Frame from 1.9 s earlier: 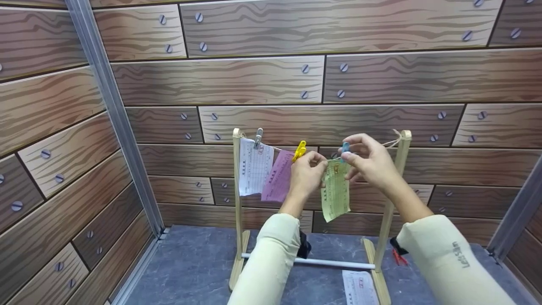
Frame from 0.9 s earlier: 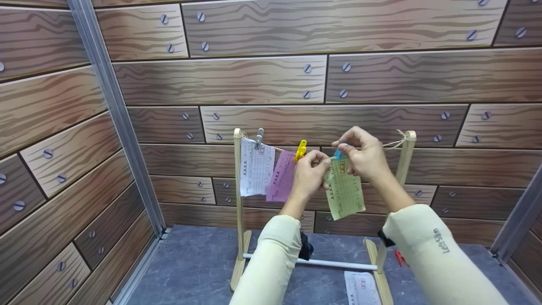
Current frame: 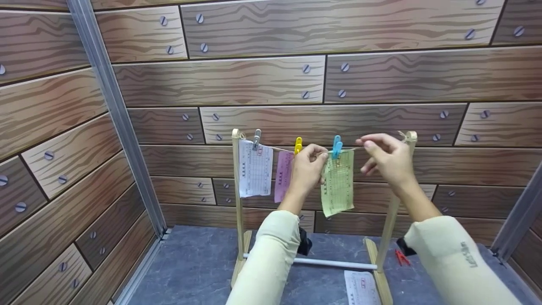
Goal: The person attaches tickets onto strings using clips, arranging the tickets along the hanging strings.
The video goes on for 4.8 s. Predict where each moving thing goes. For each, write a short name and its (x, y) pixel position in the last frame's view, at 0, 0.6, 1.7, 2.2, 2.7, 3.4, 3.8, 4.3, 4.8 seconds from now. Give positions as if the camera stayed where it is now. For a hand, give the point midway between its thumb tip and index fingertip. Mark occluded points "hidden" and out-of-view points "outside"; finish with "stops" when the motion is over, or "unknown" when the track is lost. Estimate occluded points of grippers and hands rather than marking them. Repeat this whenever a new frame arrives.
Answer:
left hand: (334, 157) (332, 160) (337, 210) (338, 242) (344, 277) (355, 283) (355, 287) (350, 291) (350, 290)
right hand: (368, 145) (419, 162) (436, 208) (428, 246) (427, 279) (411, 261) (410, 261) (411, 267) (416, 269)

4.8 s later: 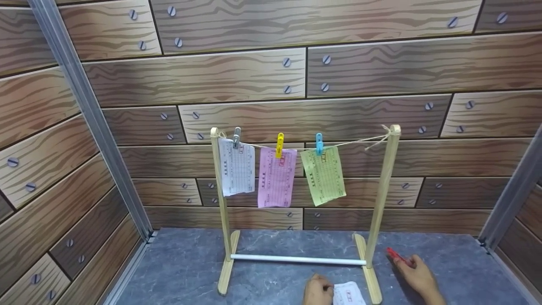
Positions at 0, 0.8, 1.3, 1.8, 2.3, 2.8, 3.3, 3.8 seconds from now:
white paper ticket: (348, 295) (346, 292) (345, 293) (340, 293) (344, 289) (349, 289) (347, 288) (344, 283)
red clip: (396, 257) (397, 256) (398, 255) (399, 255) (398, 256) (397, 258) (400, 267) (405, 267)
left hand: (340, 287) (333, 281) (333, 282) (328, 276) (329, 278) (329, 278) (328, 277) (326, 273)
right hand: (405, 263) (406, 263) (407, 264) (408, 264) (407, 264) (409, 267) (411, 273) (416, 271)

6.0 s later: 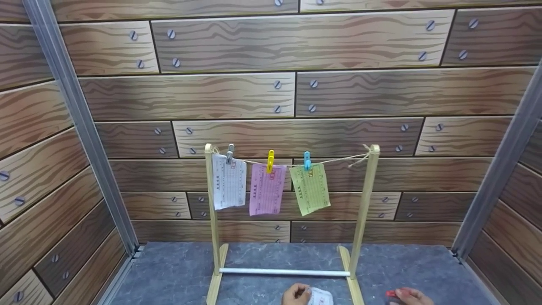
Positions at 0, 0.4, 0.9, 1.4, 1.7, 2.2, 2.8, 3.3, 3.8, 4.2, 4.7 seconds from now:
white paper ticket: (321, 298) (321, 298) (321, 302) (324, 286) (325, 273) (324, 256) (327, 234) (327, 206) (336, 187) (339, 182) (343, 176)
red clip: hidden (398, 284) (401, 267) (397, 256) (395, 251) (397, 239) (397, 229) (398, 226) (403, 224) (412, 224) (418, 226)
left hand: (317, 289) (316, 288) (319, 275) (324, 257) (324, 246) (323, 229) (325, 209) (322, 188) (329, 173) (332, 167) (337, 160)

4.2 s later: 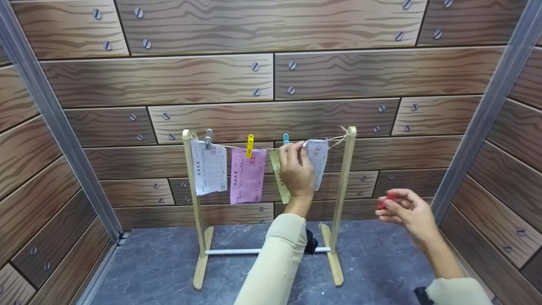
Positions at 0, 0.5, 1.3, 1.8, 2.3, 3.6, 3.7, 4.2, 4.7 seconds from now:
white paper ticket: (318, 164) (321, 158) (328, 166) (332, 170) stops
red clip: (386, 201) (391, 203) (389, 197) (384, 182) (359, 149) (326, 141) stops
left hand: (311, 149) (315, 142) (317, 144) (319, 144) (320, 146) (319, 146) (319, 147) (322, 171) (331, 198)
right hand: (391, 202) (396, 203) (395, 197) (388, 182) (363, 150) (329, 139) (334, 136) (355, 163) (347, 188)

